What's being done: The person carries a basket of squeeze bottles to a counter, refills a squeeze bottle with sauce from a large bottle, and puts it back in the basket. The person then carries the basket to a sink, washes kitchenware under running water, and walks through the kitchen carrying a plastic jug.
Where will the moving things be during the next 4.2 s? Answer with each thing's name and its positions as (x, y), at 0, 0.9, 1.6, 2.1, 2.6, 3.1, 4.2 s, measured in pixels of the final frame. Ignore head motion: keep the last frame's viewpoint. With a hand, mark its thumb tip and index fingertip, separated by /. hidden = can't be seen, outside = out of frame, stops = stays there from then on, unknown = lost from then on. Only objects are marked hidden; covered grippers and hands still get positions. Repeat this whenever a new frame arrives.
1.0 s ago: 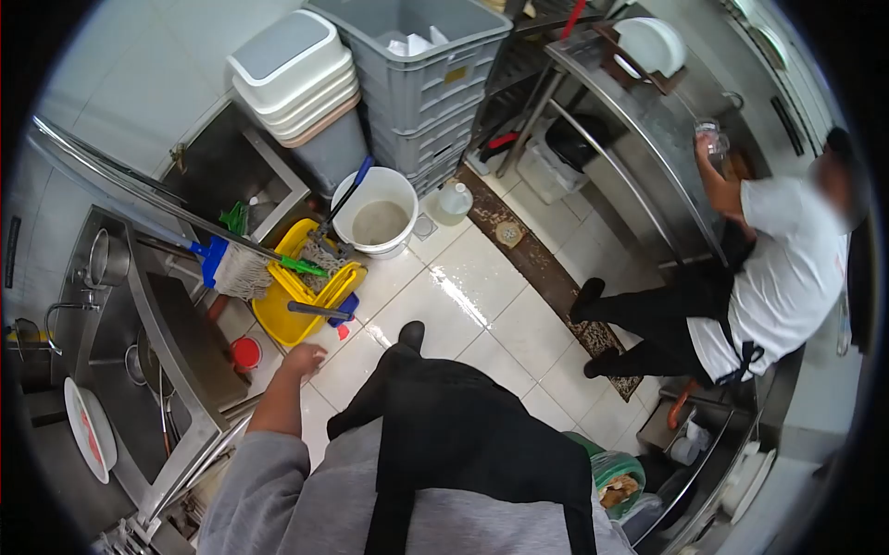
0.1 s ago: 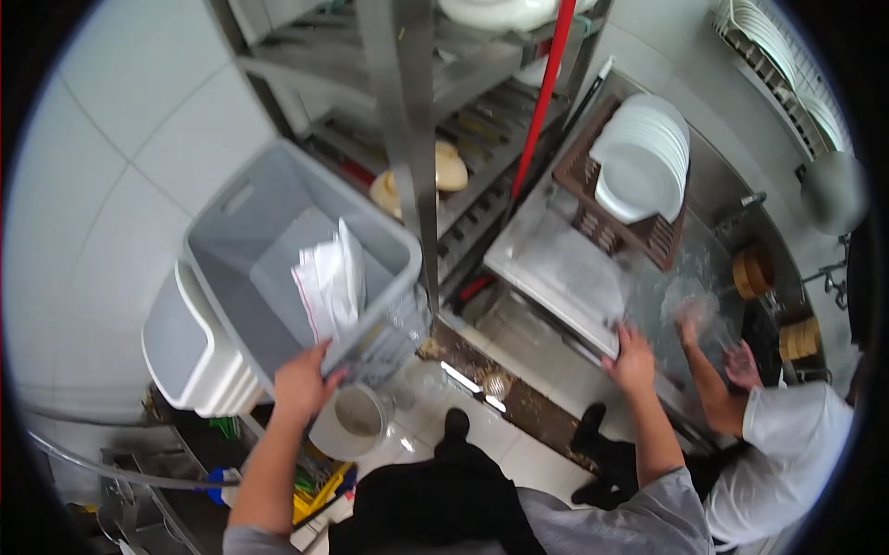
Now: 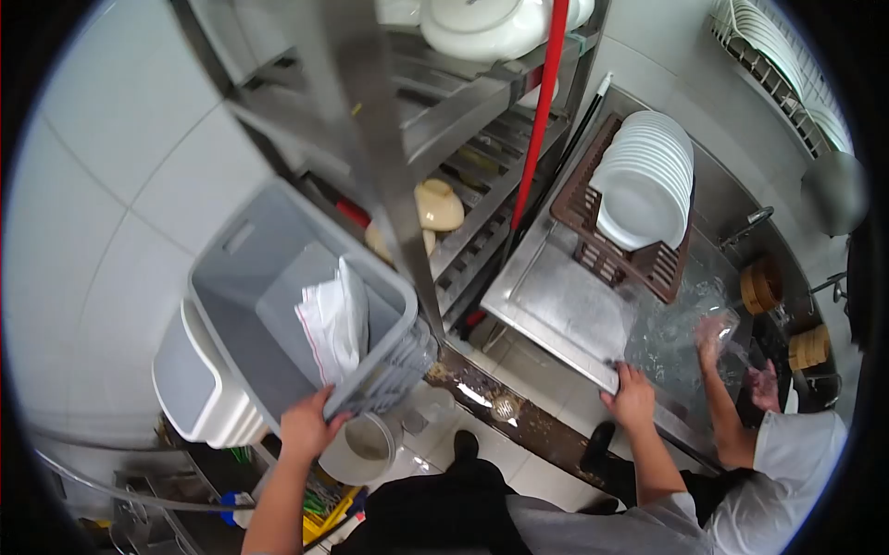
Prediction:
left hand: (347, 416)/(330, 388) (352, 421)/(330, 396) (367, 538)/(379, 527) (447, 519)/(457, 509) outside outside outside
right hand: (605, 398)/(621, 364) (605, 395)/(622, 373) outside outside outside outside outside

